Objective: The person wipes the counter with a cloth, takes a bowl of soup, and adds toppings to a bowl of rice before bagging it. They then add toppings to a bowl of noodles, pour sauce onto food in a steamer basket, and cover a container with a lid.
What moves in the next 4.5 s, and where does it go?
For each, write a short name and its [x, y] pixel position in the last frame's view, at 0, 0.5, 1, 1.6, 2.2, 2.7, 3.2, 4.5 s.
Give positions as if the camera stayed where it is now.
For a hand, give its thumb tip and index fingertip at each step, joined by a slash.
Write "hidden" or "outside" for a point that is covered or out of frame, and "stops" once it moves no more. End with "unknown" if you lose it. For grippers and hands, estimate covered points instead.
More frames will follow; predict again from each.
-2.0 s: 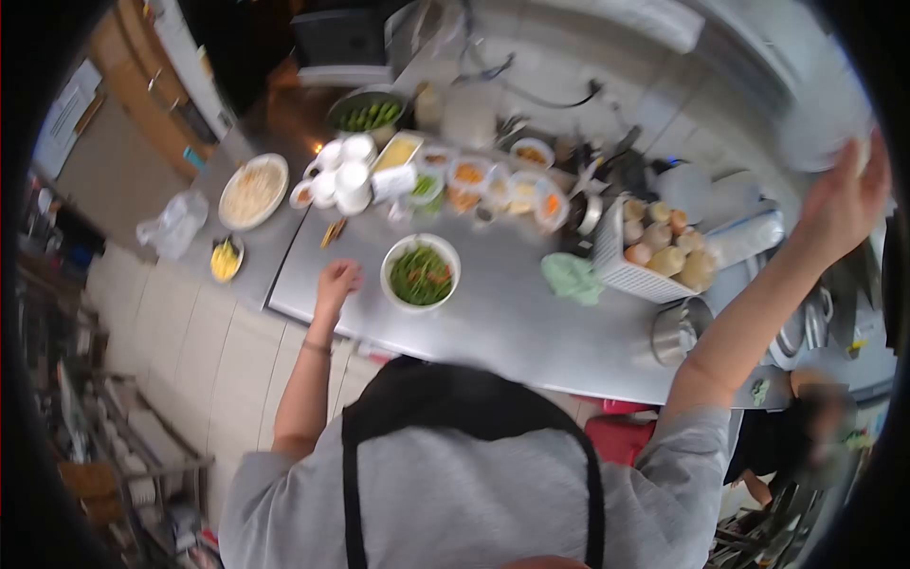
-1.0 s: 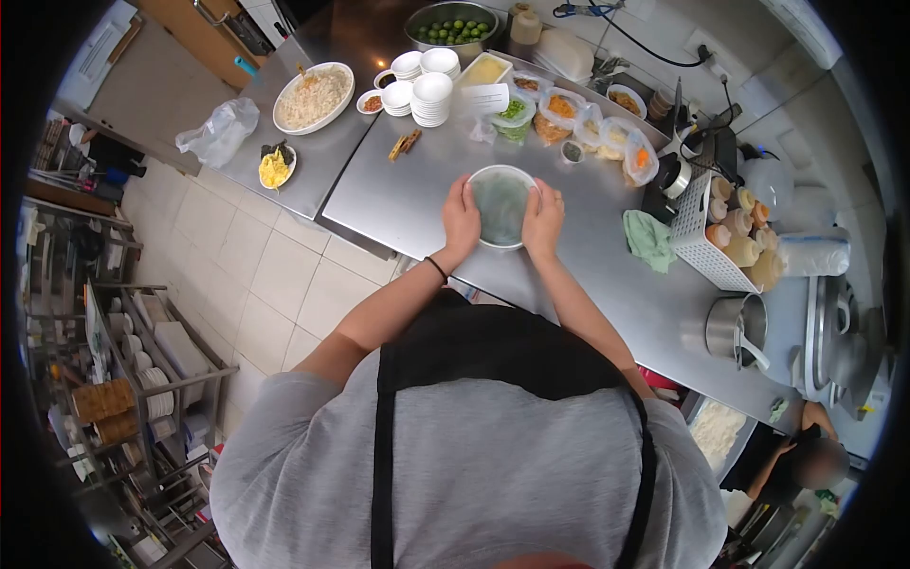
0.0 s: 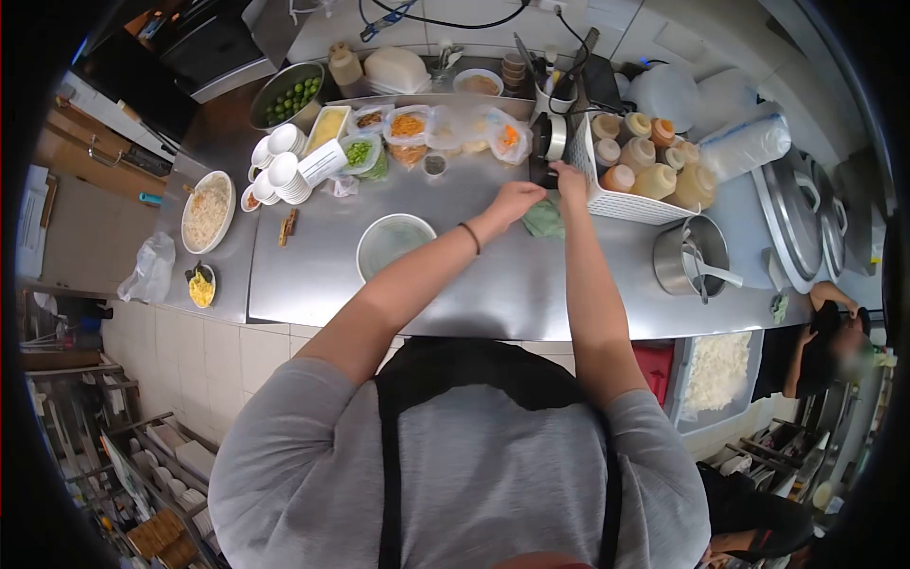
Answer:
long strip of clear tape: hidden [550, 243] [389, 258] [401, 273] [378, 285] [378, 285] [378, 285] hidden
printed paper order ticket: outside outside outside outside [200, 4] [327, 235] [362, 245] [419, 293]
left hand: [542, 188]/[542, 190] [558, 183]/[551, 185] [362, 194]/[360, 192] [367, 242]/[365, 242] [241, 239]/[252, 214] [306, 232]/[315, 215] [336, 238]/[346, 224] [334, 335]/[338, 320]
right hand: [556, 155]/[558, 158] [551, 306]/[548, 306] [434, 317]/[439, 318] [424, 279]/[430, 258] [214, 34]/[226, 29] [552, 158]/[563, 158] [559, 188]/[557, 188] [407, 262]/[402, 232]

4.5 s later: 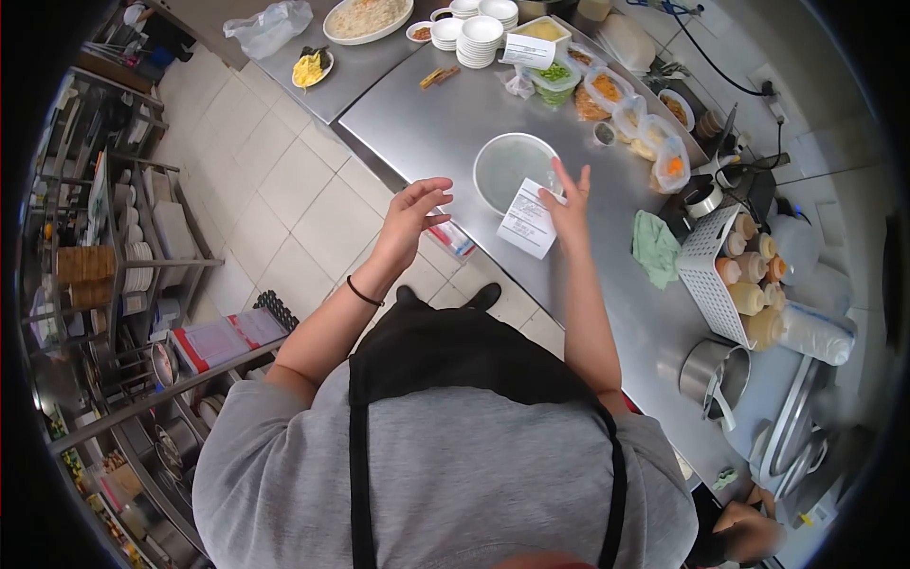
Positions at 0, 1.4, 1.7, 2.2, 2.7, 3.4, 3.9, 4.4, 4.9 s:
translucent plastic carrier bag: hidden [443, 221] [449, 222] [416, 272] [345, 281] [498, 205] [534, 115] [595, 77] [499, 86]
left hand: [439, 189]/[449, 180] [356, 309]/[360, 309] [370, 292]/[373, 292] [379, 282]/[392, 266] [276, 269]/[292, 246] [403, 177]/[392, 178] [485, 52]/[496, 32] [474, 77]/[514, 71] [423, 0]/outside
right hand: [543, 185]/[559, 159] [449, 219]/[452, 219] [448, 222]/[450, 223] [429, 276]/[427, 273] [402, 277]/[383, 272] [578, 234]/[588, 258] [615, 114]/[615, 102] [593, 61]/[599, 49] [568, 132]/[572, 113]

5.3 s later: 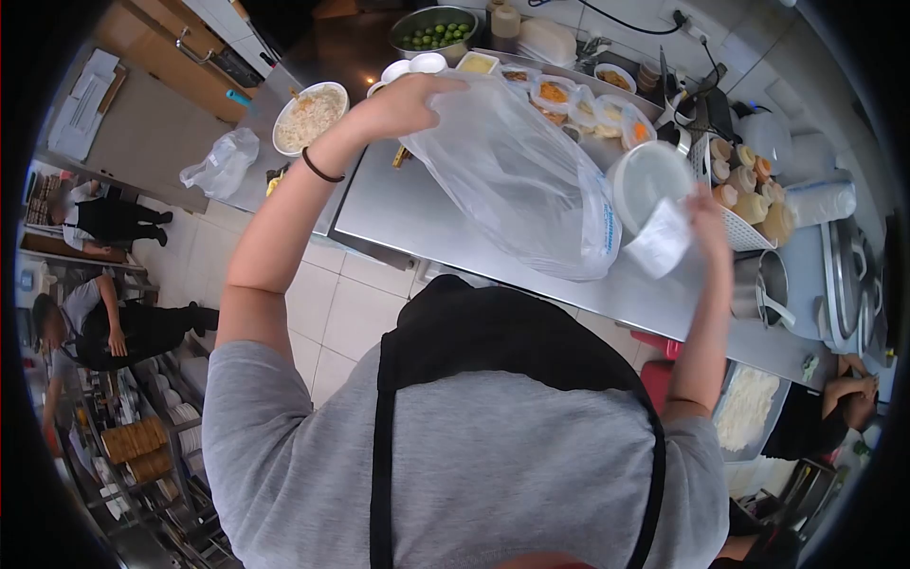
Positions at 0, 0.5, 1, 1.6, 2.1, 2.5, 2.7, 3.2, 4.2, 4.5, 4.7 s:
white paper takeout bowl of green vegetables: [651, 186] [557, 184] [532, 189] [532, 189] [325, 143] [303, 60] [300, 40] [312, 53] stops
round translucent plastic lid: [657, 185] [561, 179] [521, 179] hidden hidden hidden hidden hidden hidden hidden hidden
printed paper order ticket: [661, 238] [622, 217] [542, 210] [542, 210] [542, 210] [542, 210] [542, 210] [542, 210] hidden hidden hidden
translucent plastic carrier bag: [519, 178] [510, 196] [521, 188] [538, 182] [347, 106] [313, 53] [302, 35] [302, 55] stops
small white bowl of egg strips and seaweed: [274, 182] [274, 182] [274, 182] [274, 182] [274, 182] [274, 182] [274, 182] [274, 182] [294, 185] [318, 185] [413, 186]
left hand: [427, 109]/[465, 83] [489, 171]/[514, 130] [476, 183]/[494, 144] [557, 133]/[557, 100] outside unknown
right hand: [687, 193]/[689, 178] [594, 157]/[584, 141] [578, 162]/[585, 146] [560, 113]/[551, 76] [544, 171]/[543, 164] unknown

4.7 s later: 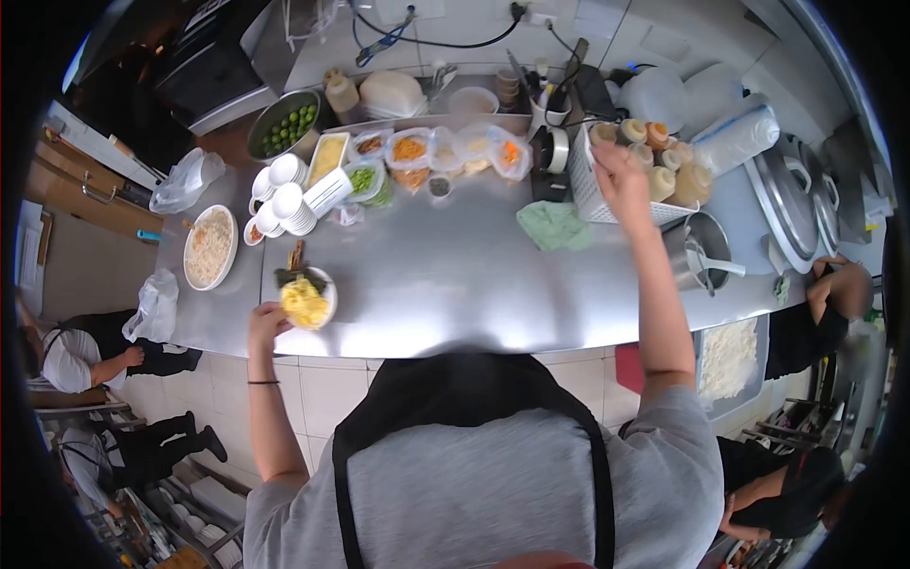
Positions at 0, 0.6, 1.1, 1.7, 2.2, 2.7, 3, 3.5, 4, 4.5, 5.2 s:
small white bowl of egg strips and seaweed: [306, 299] [484, 212] stops
small clear sauce cup with hinged lid: hidden hidden hidden [447, 167] [381, 225] [376, 214] [371, 213] [366, 207] stops
left hand: [285, 305]/[285, 305] [468, 213]/[465, 209] [431, 239]/[429, 232] [421, 173]/[437, 157] [357, 220]/[368, 213] [355, 213]/[365, 205] [351, 211]/[361, 205] [345, 207]/[354, 201] stops
right hand: [601, 164]/[598, 147] [617, 73]/[615, 72] [631, 71]/[628, 52] [445, 181]/[457, 146] [395, 143]/[391, 136] [359, 137]/[363, 137] [350, 155]/[351, 154] [349, 173]/[346, 170] [359, 197]/[349, 200] [349, 151]/[348, 149] [368, 140]/[361, 138]

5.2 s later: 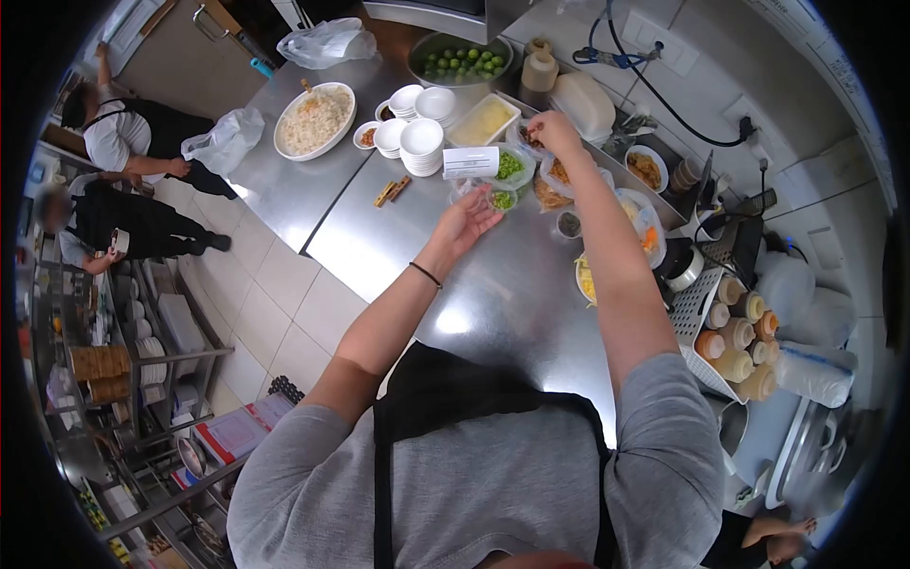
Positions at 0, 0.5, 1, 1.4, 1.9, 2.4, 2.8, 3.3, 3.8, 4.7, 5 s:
small clear sauce cup with hinged lid: [502, 199] [510, 200] [511, 197] [500, 220] [481, 251] [481, 249] [479, 249] stops
left hand: [477, 186]/[490, 183] [488, 186]/[501, 182] [489, 187]/[501, 184] [479, 206]/[492, 202] [461, 235]/[475, 234] [461, 235]/[474, 237] [458, 236]/[474, 237] [462, 237]/[476, 238] [459, 236]/[473, 237] [465, 240]/[482, 241] [463, 240]/[479, 242]
right hand: [536, 133]/[530, 126] [511, 193]/[506, 186] [534, 171]/[524, 160] [645, 155]/[645, 142] [720, 173]/[721, 170] [735, 181]/[734, 182] [730, 192]/[728, 179] [681, 191]/[679, 179] [617, 107]/[622, 109] [745, 397]/[749, 391] [712, 414]/[713, 412]

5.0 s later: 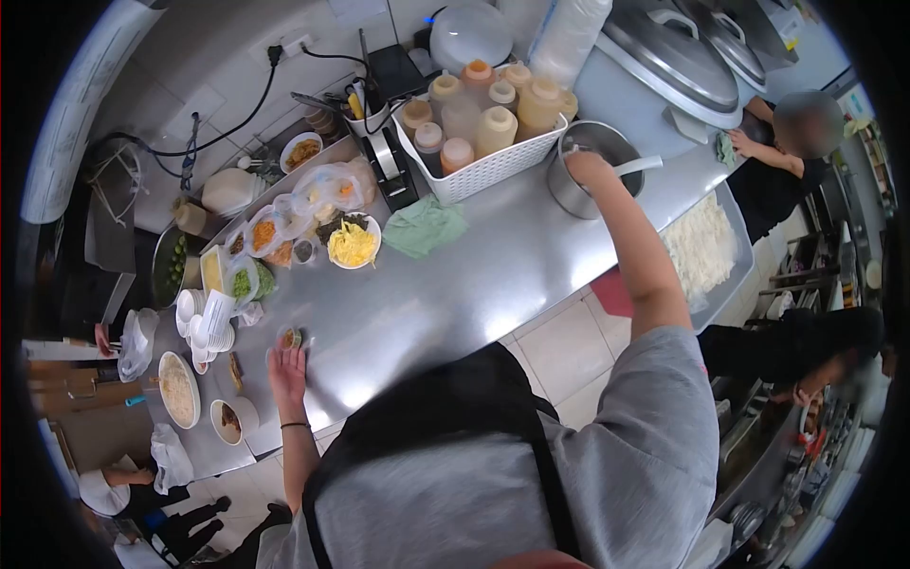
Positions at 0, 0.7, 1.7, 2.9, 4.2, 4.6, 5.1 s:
small clear sauce cup with hinged lid: [291, 339] [289, 339] [297, 335] [303, 316] [287, 301] [287, 299] [283, 308]
small metal serving utensil: hidden [578, 164] [344, 251] [324, 248] [282, 289] [270, 292] [326, 283]
left hand: [270, 347]/[281, 333] [269, 350]/[279, 336] [275, 343]/[286, 332] [280, 325]/[290, 313] [264, 317]/[274, 296] [263, 313]/[272, 294] [263, 322]/[272, 304]
right hand: [571, 166]/[571, 165] [586, 163]/[592, 162] [361, 239]/[350, 230] [337, 243]/[331, 242] [291, 272]/[278, 269] [284, 278]/[267, 277] [332, 277]/[319, 273]

